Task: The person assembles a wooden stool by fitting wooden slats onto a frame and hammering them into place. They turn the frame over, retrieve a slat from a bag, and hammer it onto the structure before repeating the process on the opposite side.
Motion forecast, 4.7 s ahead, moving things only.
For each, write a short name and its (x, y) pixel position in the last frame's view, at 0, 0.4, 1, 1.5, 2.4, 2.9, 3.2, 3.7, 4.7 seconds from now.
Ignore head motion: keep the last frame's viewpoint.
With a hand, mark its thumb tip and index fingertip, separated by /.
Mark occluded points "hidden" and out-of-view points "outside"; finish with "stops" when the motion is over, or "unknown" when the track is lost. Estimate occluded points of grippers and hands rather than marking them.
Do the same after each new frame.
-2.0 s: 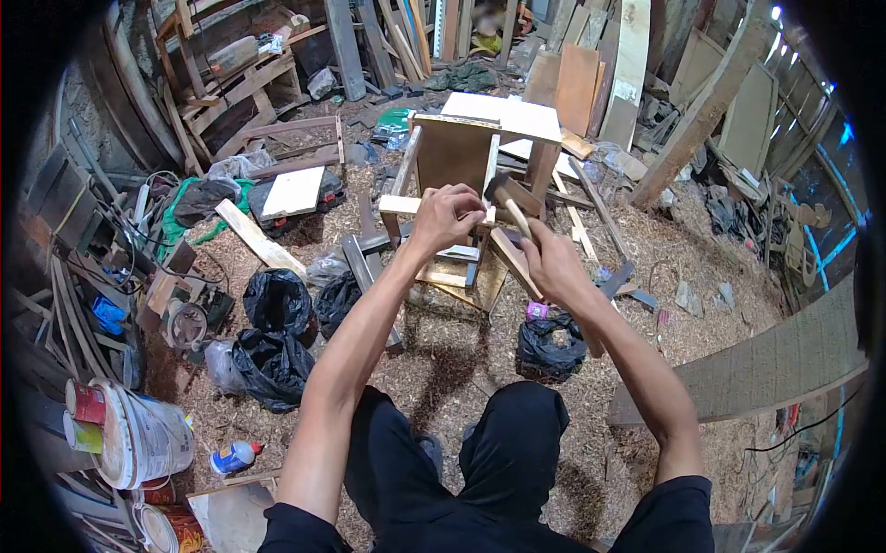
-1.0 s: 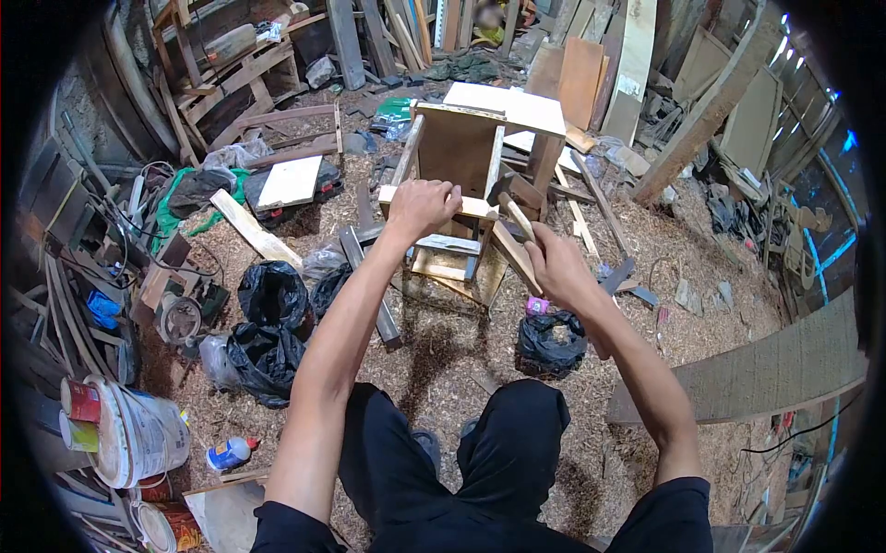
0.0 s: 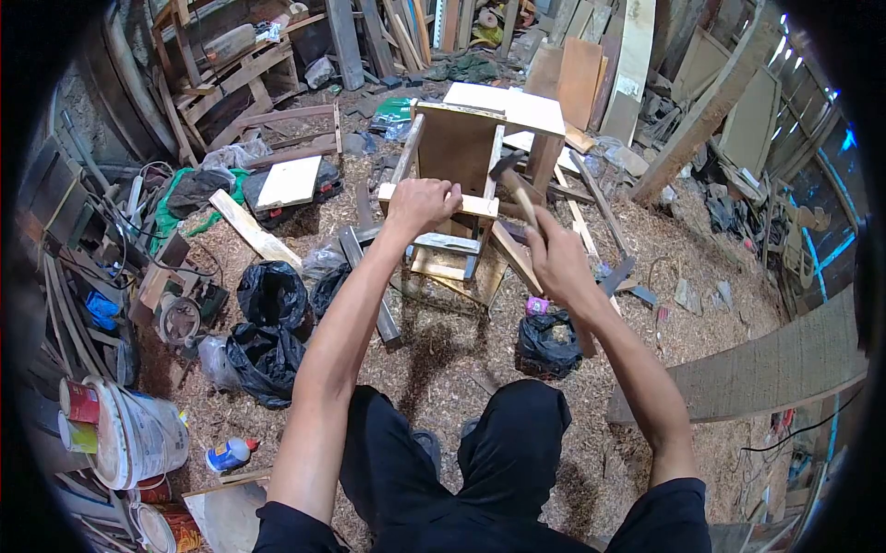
wooden-handled hammer: (533, 221) (526, 234) (535, 217) (535, 217) (528, 224) (541, 215) (545, 210) (519, 236) (514, 151)
right hand: (531, 230)/(531, 222) (534, 228)/(536, 221) (534, 229)/(534, 224) (531, 229)/(532, 221) (526, 234)/(528, 224) (529, 230)/(529, 220) (539, 224)/(537, 212) (522, 242)/(518, 220) (512, 152)/(517, 155)

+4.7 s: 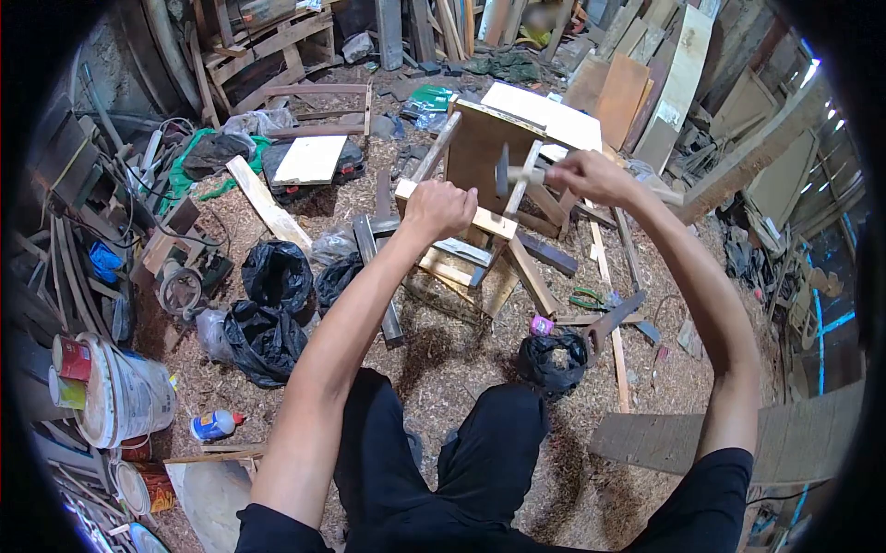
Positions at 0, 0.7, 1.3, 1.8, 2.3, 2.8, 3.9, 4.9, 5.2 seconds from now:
wooden-handled hammer: (551, 177) (550, 194) (552, 187) (552, 199) (554, 229) (546, 244) (534, 259) (539, 254) (560, 234)
right hand: (549, 179)/(553, 181) (554, 192)/(556, 187) (554, 187)/(554, 185) (554, 189)/(554, 191) (559, 253)/(558, 214) (556, 269)/(552, 229) (548, 277)/(541, 236) (560, 263)/(557, 220) (557, 268)/(557, 226)

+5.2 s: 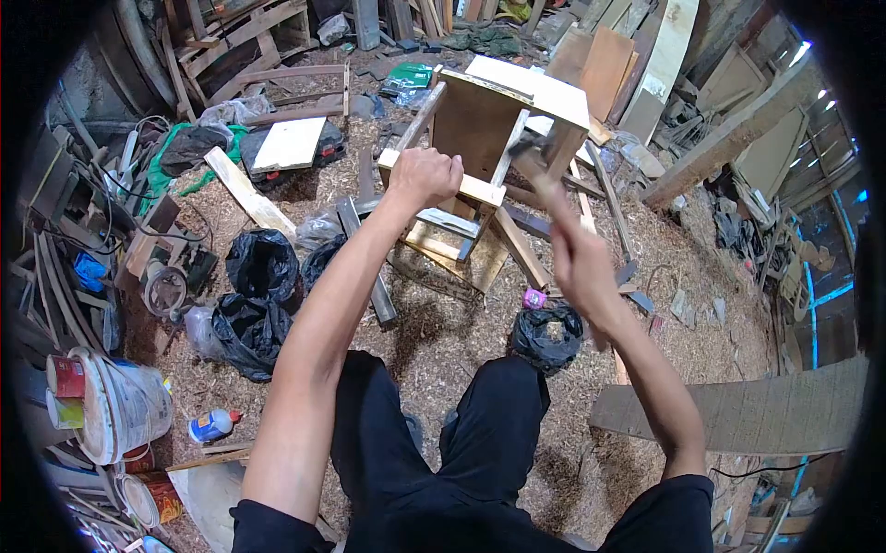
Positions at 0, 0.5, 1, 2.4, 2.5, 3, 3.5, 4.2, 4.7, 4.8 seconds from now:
wooden-handled hammer: (555, 203) (528, 222) (557, 197) (556, 201) (527, 224) (554, 196) (527, 224) (522, 222) (557, 208) (564, 199)
right hand: (554, 239)/(551, 195) (541, 247)/(527, 201) (558, 227)/(561, 179) (549, 228)/(549, 185) (538, 243)/(531, 204) (552, 223)/(552, 179) (533, 242)/(529, 201) (539, 235)/(540, 191) (558, 211)/(549, 186) (565, 206)/(557, 180)

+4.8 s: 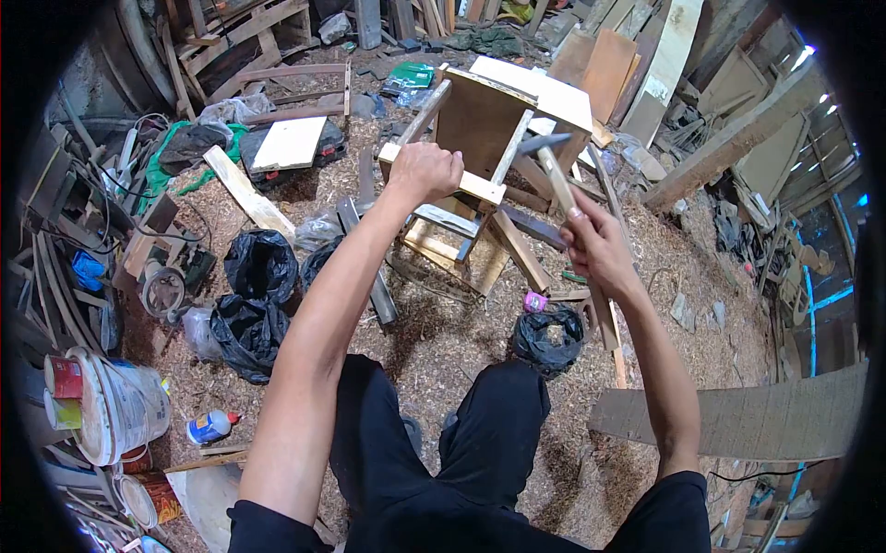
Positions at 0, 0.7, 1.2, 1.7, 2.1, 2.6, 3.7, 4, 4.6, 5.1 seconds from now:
wooden-handled hammer: (569, 205) (568, 183) (538, 224) (547, 212) (515, 204) (524, 217) (514, 251) (539, 219) (572, 209) (570, 213)
wooden stool frame with slats: (461, 162) (462, 161) (462, 160) (464, 159) (464, 164) (447, 177) (436, 190) (433, 208) (466, 208) (466, 248)
left hand: (460, 155)/(437, 172) (460, 155)/(438, 172) (461, 153)/(438, 171) (459, 153)/(446, 164) (406, 133)/(400, 143) (395, 175)/(396, 181) (378, 197)/(365, 176) (378, 216)/(365, 199) (459, 184)/(434, 186) (492, 239)/(482, 229)
right hand: (570, 212)/(562, 185) (572, 212)/(570, 165) (547, 243)/(540, 204) (539, 217)/(541, 195) (486, 192)/(506, 196) (491, 217)/(510, 218) (481, 250)/(494, 252) (519, 198)/(521, 206) (545, 203)/(559, 208) (549, 208)/(565, 202)

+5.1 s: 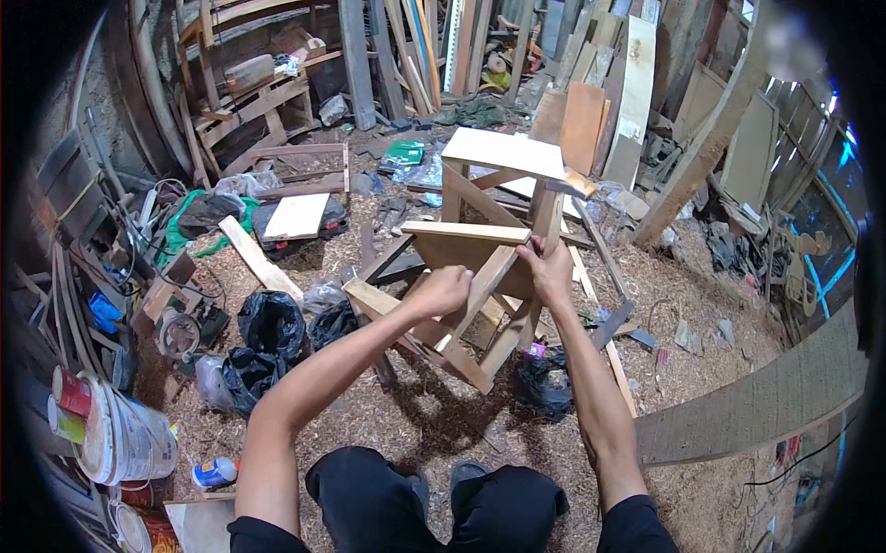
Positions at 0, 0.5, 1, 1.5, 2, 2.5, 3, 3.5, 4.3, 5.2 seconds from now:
wooden-handled hammer: (540, 249) (562, 272) (552, 236) (566, 277) (568, 276) (520, 296) (535, 310) (533, 303) (524, 300) (474, 277)
wooden stool frame with slats: (450, 293) (467, 301) (448, 283) (467, 299) (463, 290) (421, 311) stops
left hand: (471, 281)/(464, 275) (467, 255)/(486, 247) (454, 240)/(459, 227) (412, 237)/(401, 220) (408, 219)/(411, 232) (357, 248)/(356, 253) (478, 261)/(462, 270) (475, 258)/(459, 273) (472, 262)/(462, 264) (401, 238)/(393, 249)
right hand: (520, 247)/(535, 240) (539, 268)/(549, 275) (530, 230)/(536, 226) (555, 269)/(557, 265) (557, 260)/(557, 260) (507, 279)/(508, 281) (531, 303)/(536, 296) (525, 304)/(530, 302) (521, 303)/(528, 293) (469, 277)/(479, 286)

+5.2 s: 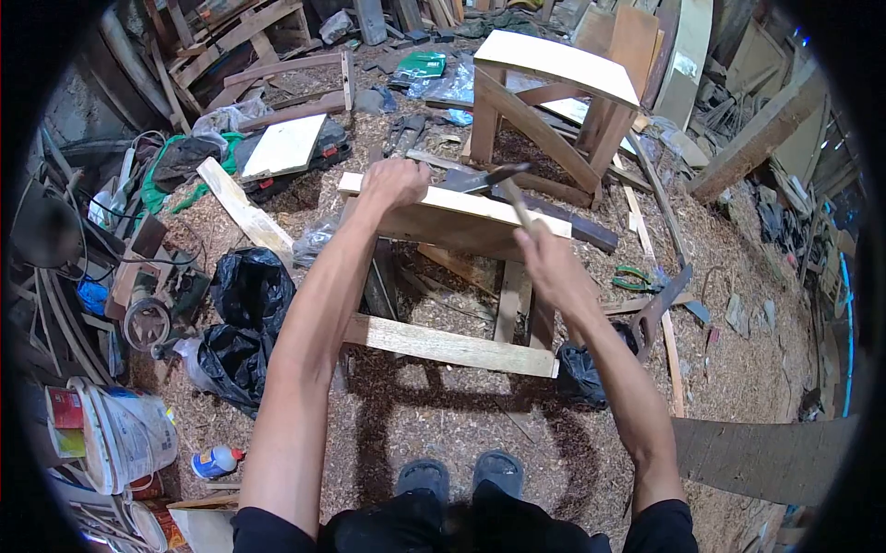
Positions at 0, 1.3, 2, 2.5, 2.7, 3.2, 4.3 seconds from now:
wooden-handled hammer: (529, 229) (588, 253) (409, 332) (357, 359) (397, 352) (583, 322) (618, 260)
wooden stool frame with slats: (446, 270) (443, 271) (429, 282) (434, 282) (437, 278) (452, 284) (449, 242)
left hand: (418, 167)/(406, 182) (353, 174)/(352, 180) (290, 295)/(334, 299) (310, 285)/(337, 299) (310, 286)/(339, 296) (357, 245)/(357, 259) (290, 179)/(332, 187)
right hand: (523, 231)/(534, 243) (560, 233)/(570, 243) (397, 344)/(418, 339) (354, 370)/(374, 360) (391, 364)/(413, 357) (557, 309)/(568, 313) (603, 243)/(606, 235)

